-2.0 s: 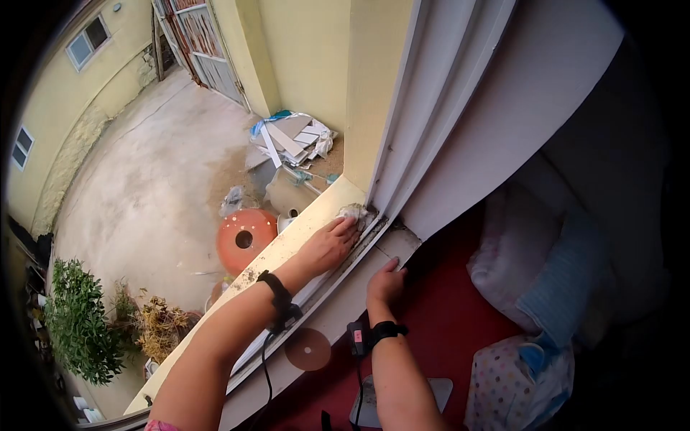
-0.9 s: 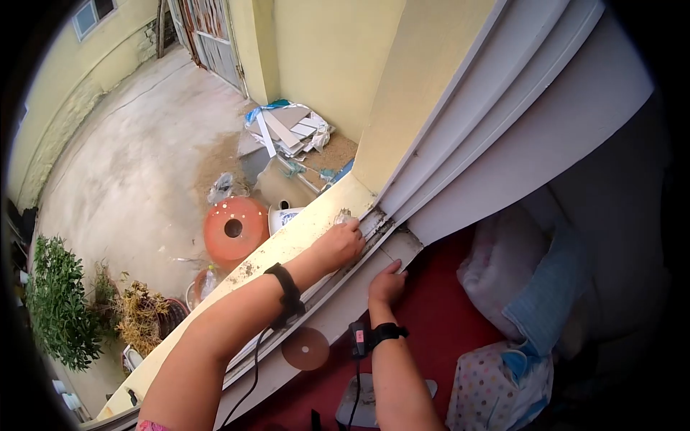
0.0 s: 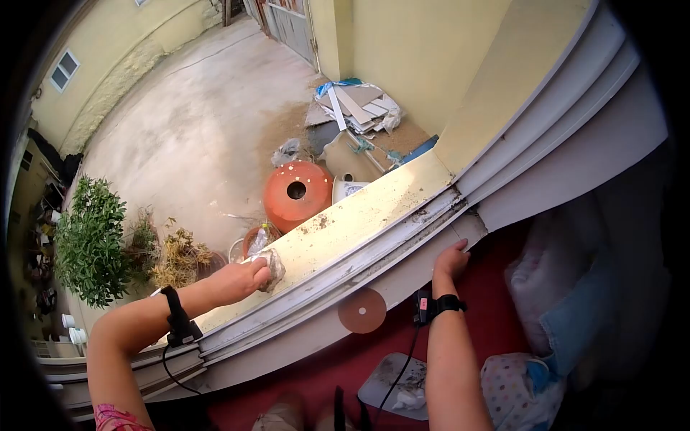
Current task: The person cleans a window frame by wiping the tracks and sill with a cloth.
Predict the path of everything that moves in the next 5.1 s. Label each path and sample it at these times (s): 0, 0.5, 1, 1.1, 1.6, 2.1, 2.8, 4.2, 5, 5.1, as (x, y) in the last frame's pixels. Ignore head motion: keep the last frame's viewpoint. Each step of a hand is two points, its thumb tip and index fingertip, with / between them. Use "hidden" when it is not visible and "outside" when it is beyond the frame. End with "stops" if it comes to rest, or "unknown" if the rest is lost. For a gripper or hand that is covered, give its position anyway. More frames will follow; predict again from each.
soiled white cleaning cloth: (268, 267) (275, 291) (272, 293) (292, 297) (204, 344) (211, 353) (243, 349) (271, 316) (282, 303) (283, 302)
left hand: (259, 283)/(260, 277) (273, 330)/(281, 325) (278, 326)/(287, 319) (279, 309)/(285, 300) (206, 353)/(200, 341) (214, 362)/(213, 361) (269, 341)/(268, 343) (260, 321)/(262, 309) (277, 332)/(284, 326) (283, 334)/(286, 325)

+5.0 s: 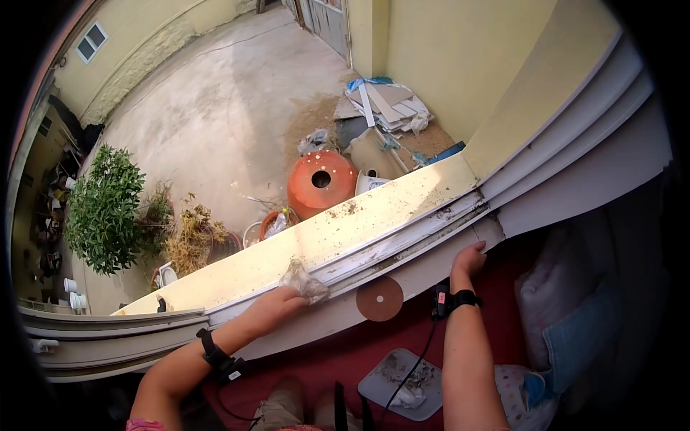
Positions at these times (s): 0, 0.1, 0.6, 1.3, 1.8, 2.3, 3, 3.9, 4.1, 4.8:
soiled white cleaning cloth: (304, 282) (305, 282) (318, 286) (383, 255) (425, 230) (345, 276) (402, 246) (437, 233) (440, 229) (397, 231)
left hand: (295, 311)/(302, 306) (301, 313)/(305, 304) (305, 297)/(306, 284) (369, 268)/(367, 262) (413, 236)/(409, 230) (316, 298)/(337, 289) (382, 268)/(396, 258) (419, 241)/(436, 231) (421, 245)/(433, 238) (411, 252)/(413, 243)

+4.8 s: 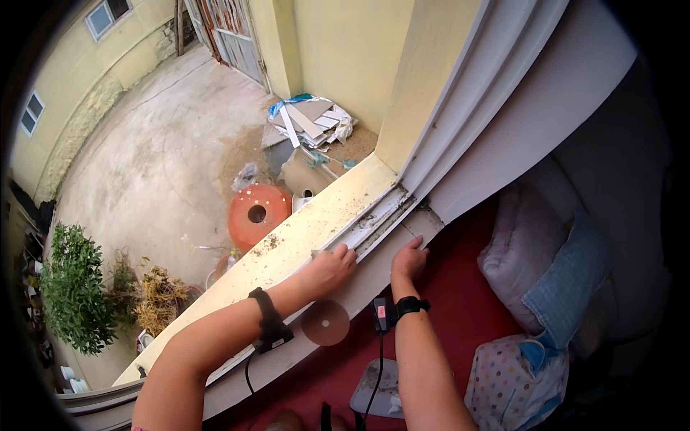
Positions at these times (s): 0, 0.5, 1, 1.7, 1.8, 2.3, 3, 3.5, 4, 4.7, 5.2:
soiled white cleaning cloth: (320, 253) (337, 229) (243, 193) (339, 256) (343, 255) (356, 242) (350, 252) (306, 212) (243, 223) (333, 249) (325, 249)
left hand: (340, 271)/(341, 261) (325, 248)/(329, 237) (235, 195)/(234, 193) (328, 248)/(329, 241) (335, 254)/(342, 248) (340, 269)/(354, 255) (339, 272)/(337, 269) (295, 231)/(298, 226) (235, 217)/(234, 215) (319, 274)/(326, 269) (323, 276)/(322, 271)

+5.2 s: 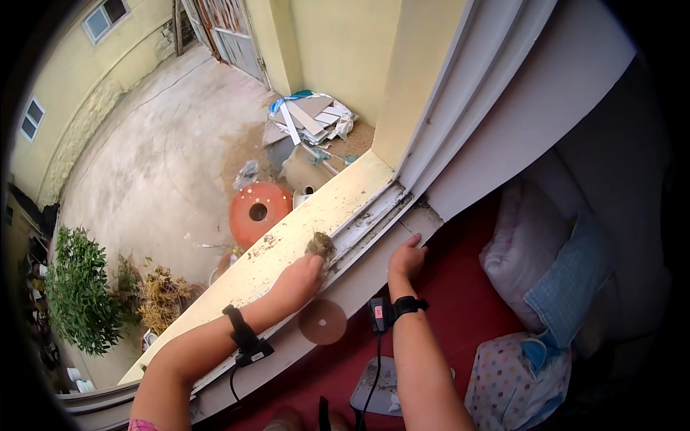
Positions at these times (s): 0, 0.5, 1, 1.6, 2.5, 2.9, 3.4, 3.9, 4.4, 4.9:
soiled white cleaning cloth: (320, 249) (350, 220) (382, 197) (323, 272) (383, 219) (393, 196) (360, 229) (379, 189) (340, 243) (363, 202)
left hand: (318, 276)/(317, 271) (351, 246)/(350, 240) (377, 215)/(379, 207) (300, 296)/(311, 287) (365, 240)/(375, 231) (382, 228)/(391, 216) (344, 261)/(350, 253) (366, 221)/(382, 203) (317, 263)/(324, 256) (348, 221)/(360, 209)

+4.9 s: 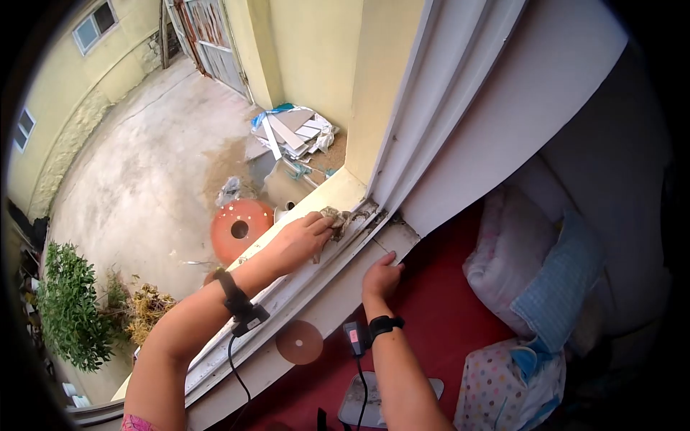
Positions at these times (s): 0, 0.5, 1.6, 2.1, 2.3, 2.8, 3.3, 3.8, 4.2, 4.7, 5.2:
soiled white cleaning cloth: (332, 222) (262, 307) (176, 388) (245, 323) (244, 307) (174, 385) (197, 361) (282, 287) (197, 345) (193, 374) (223, 339)
left hand: (318, 243)/(330, 230) (251, 332)/(260, 316) (183, 397)/(178, 391) (251, 340)/(250, 334) (246, 327)/(243, 317) (181, 401)/(177, 398) (205, 380)/(201, 374) (285, 313)/(283, 306) (188, 362)/(186, 348) (204, 397)/(187, 381) (250, 369)/(226, 346)

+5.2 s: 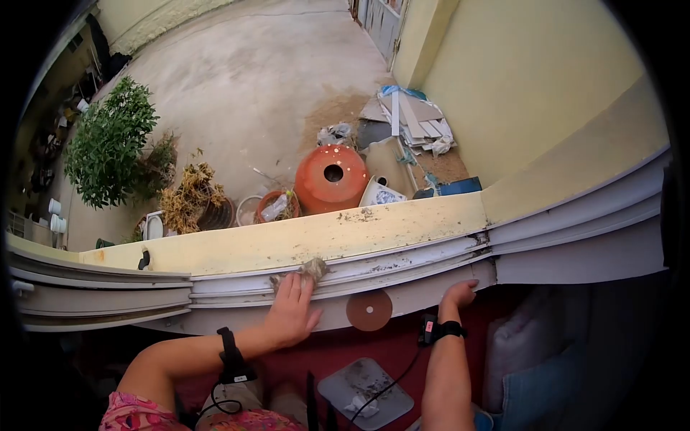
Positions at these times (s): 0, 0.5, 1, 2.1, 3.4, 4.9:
soiled white cleaning cloth: (308, 272) (398, 260) (288, 280) (315, 279) (390, 264) (436, 215)
left hand: (315, 311)/(309, 280) (394, 286)/(394, 260) (275, 304)/(282, 284) (292, 299)/(304, 281) (373, 285)/(381, 268) (405, 227)/(425, 215)

